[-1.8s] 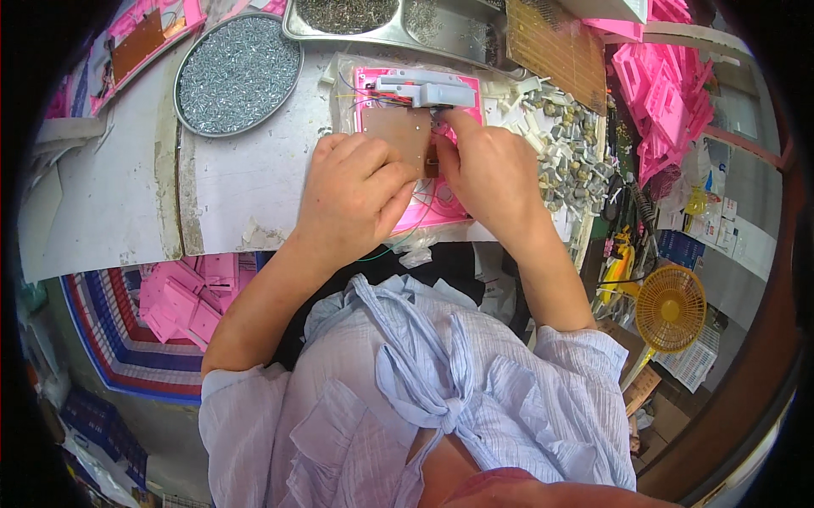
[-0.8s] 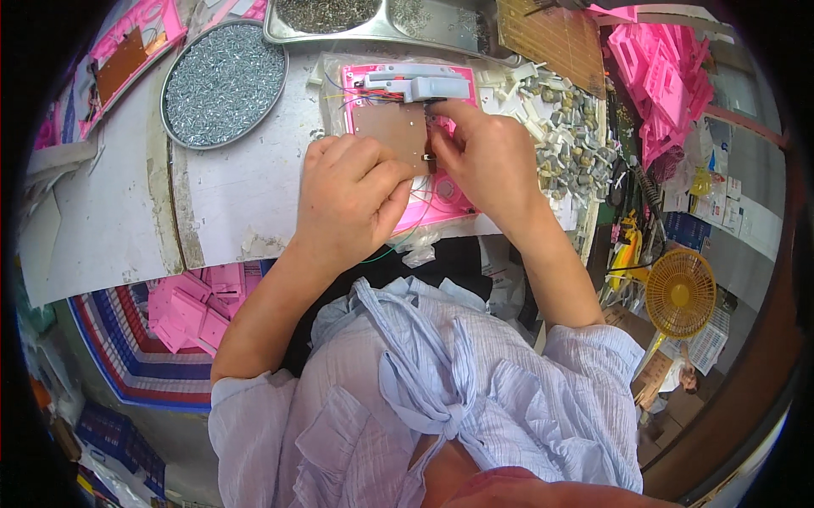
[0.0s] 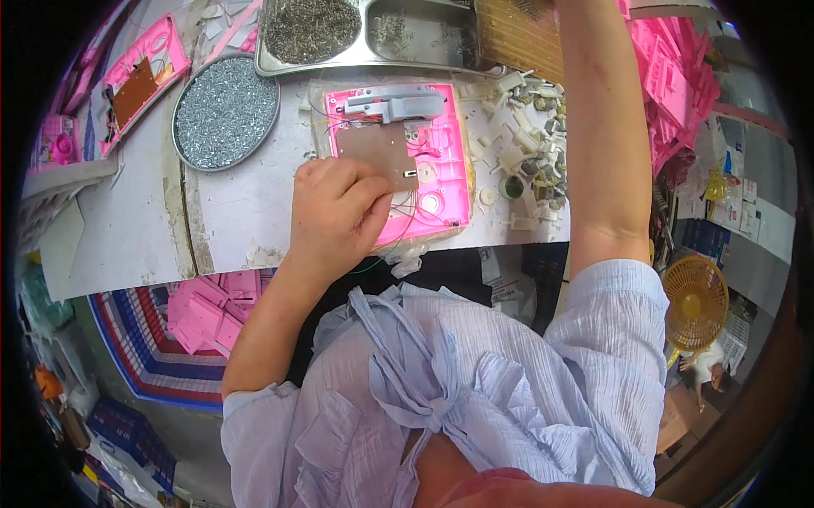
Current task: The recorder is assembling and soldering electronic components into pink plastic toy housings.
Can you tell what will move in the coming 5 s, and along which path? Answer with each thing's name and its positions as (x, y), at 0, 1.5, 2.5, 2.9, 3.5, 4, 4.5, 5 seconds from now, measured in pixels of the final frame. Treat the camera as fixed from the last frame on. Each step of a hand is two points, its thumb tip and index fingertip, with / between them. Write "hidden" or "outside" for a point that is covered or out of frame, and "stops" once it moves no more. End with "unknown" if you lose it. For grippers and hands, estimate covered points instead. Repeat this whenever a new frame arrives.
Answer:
grey electric screwdriver: hidden (535, 28) (519, 39) (507, 31) (547, 50) (528, 57) (432, 4) (494, 5)
left hand: (382, 199)/(385, 190) (403, 166)/(399, 146) (401, 148)/(402, 134) (403, 146)/(404, 135) (406, 151)/(401, 139) (381, 138)/(386, 127) (403, 150)/(404, 133) (414, 141)/(405, 135)

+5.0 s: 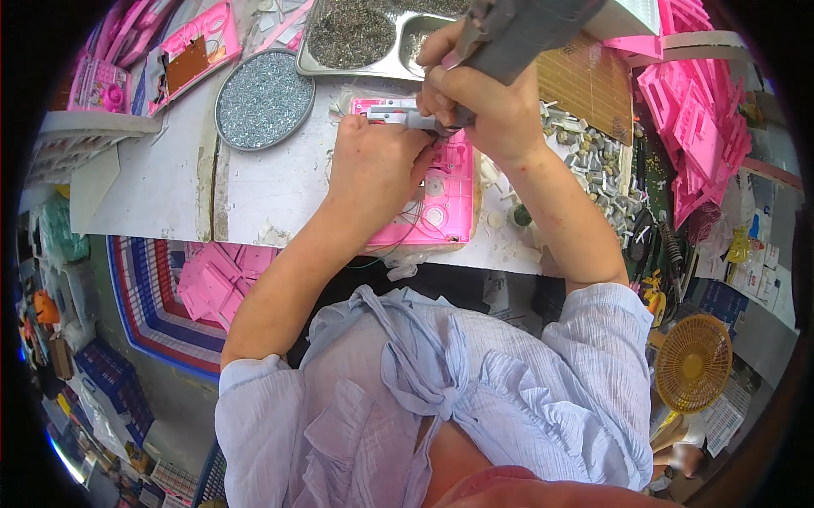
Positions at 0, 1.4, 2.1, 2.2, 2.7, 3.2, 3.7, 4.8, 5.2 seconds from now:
grey electric screwdriver: (519, 32) hidden hidden (625, 26) stops
left hand: (432, 155)/(424, 148) (423, 157)/(422, 148) (427, 156)/(427, 148) (426, 157)/(425, 149) (390, 157)/(398, 142) (362, 192)/(368, 180) (379, 192)/(384, 183) (364, 195)/(372, 184) (378, 197)/(380, 185)
right hand: (436, 74)/(429, 56) (436, 163)/(438, 152) (431, 163)/(449, 158) (430, 166)/(448, 159) (445, 161)/(445, 149) (440, 156)/(444, 148) (439, 162)/(442, 162) (441, 172)/(440, 156) (441, 178)/(437, 156)

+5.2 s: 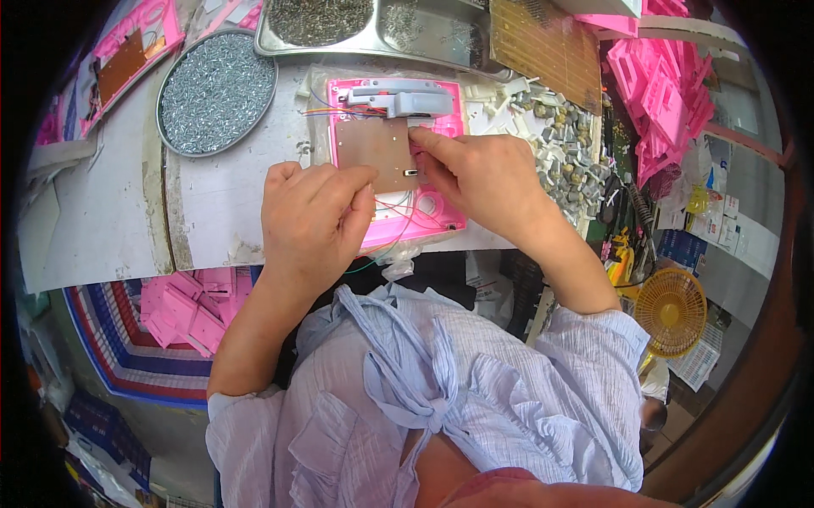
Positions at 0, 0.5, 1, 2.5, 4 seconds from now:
left hand: (364, 191)/(369, 178) (362, 196)/(371, 188) (361, 199)/(363, 189) (416, 155)/(423, 135) (350, 183)/(349, 171)
right hand: (428, 162)/(420, 139) (444, 142)/(444, 127) (426, 142)/(428, 131) (434, 145)/(440, 132) (444, 153)/(430, 137)

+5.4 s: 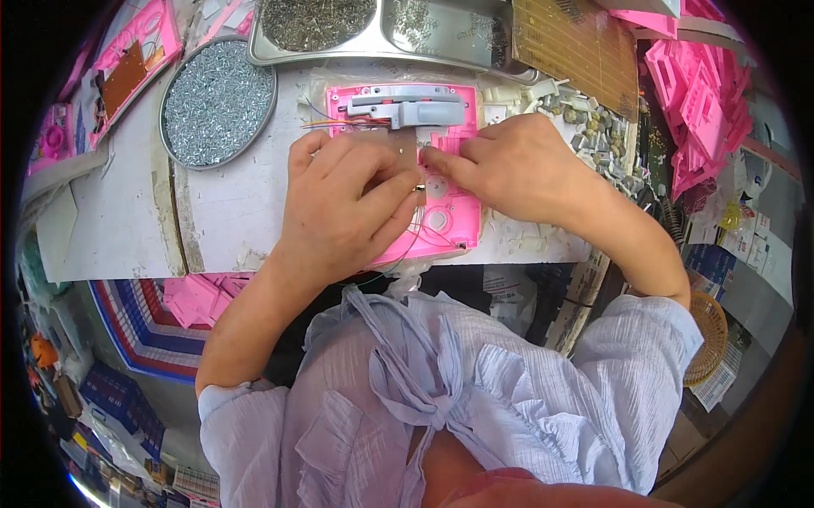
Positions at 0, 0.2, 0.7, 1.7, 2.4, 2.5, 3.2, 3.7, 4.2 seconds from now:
left hand: (405, 200)/(416, 176) (374, 216)/(383, 194) (365, 272)/(364, 258) (363, 286)/(356, 275) (357, 271)/(353, 258) (363, 273)/(361, 257) (358, 272)/(354, 258) (356, 263)/(354, 245) (347, 258)/(376, 227)
right hand: (456, 174)/(439, 155) (471, 168)/(440, 144) (471, 239)/(470, 230) (375, 262)/(369, 248) outside unknown

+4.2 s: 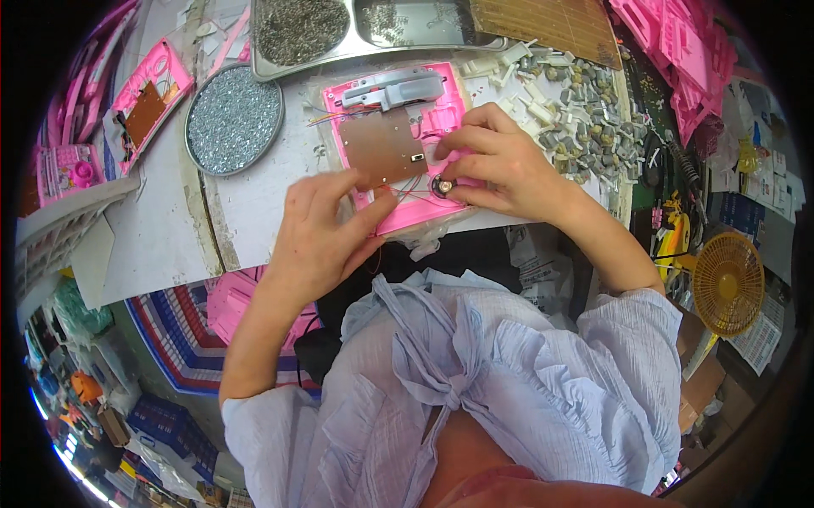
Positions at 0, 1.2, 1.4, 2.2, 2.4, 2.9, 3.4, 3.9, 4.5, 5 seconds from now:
white plastic latch piece: hidden hidden (518, 193) (549, 183) (553, 172) (458, 151) (434, 153) (450, 152) stops
grey plastic latch piece: hidden hidden hidden hidden hidden hidden hidden (558, 79) (530, 143) (598, 137)
left hand: (369, 236)/(388, 198) (401, 4)/outside (398, 154)/(405, 129) (443, 154)/(441, 142) (444, 152)/(440, 139) (399, 154)/(396, 154) (416, 172)/(417, 160) (428, 191)/(440, 159) (515, 137)/(501, 149) (521, 5)/(489, 6)
right hand: (456, 192)/(450, 174) (551, 149)/(559, 122) (505, 222)/(516, 183) (545, 198)/(536, 169) (549, 187)/(540, 158) (472, 169)/(467, 142) (443, 171)/(441, 150) (559, 84)/(563, 73) (527, 154)/(542, 133) (598, 156)/(602, 128)

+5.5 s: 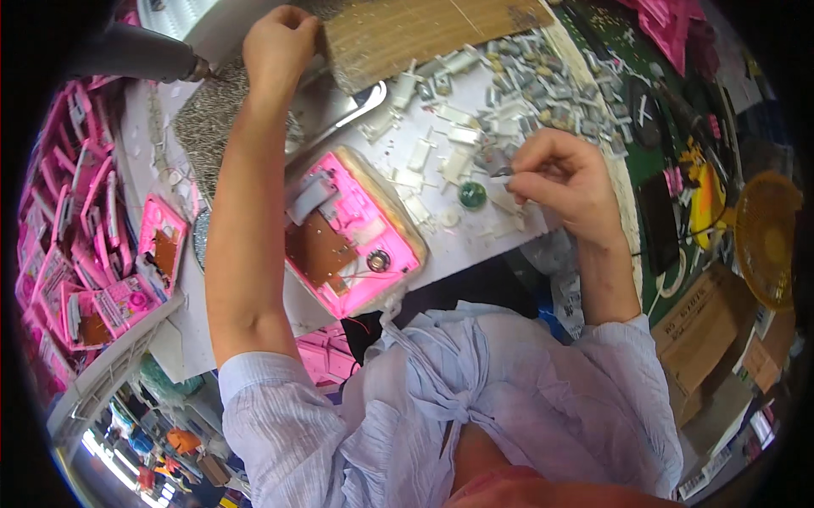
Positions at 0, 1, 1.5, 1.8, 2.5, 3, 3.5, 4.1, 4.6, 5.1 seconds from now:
grey plastic latch piece: (504, 171) (482, 172) (481, 171) (484, 173) (485, 185) (465, 217) (392, 266) (380, 289) (387, 272) (378, 191)
left hand: (316, 21)/(309, 22) (303, 34)/(295, 28) (321, 20)/(319, 15) (324, 16)/(317, 13) (235, 223)/(238, 214) (390, 303)/(387, 293) (392, 293)/(374, 274) (379, 295)/(361, 292) (373, 293)/(360, 284) (372, 260)/(365, 249)
right hand: (510, 183)/(512, 166) (494, 190)/(476, 155) (494, 191)/(475, 155) (496, 192)/(478, 155) (499, 198)/(480, 172) (466, 244)/(450, 200) (402, 289)/(382, 241) (402, 295)/(373, 292) (416, 274)/(389, 271) (391, 202)/(372, 177)

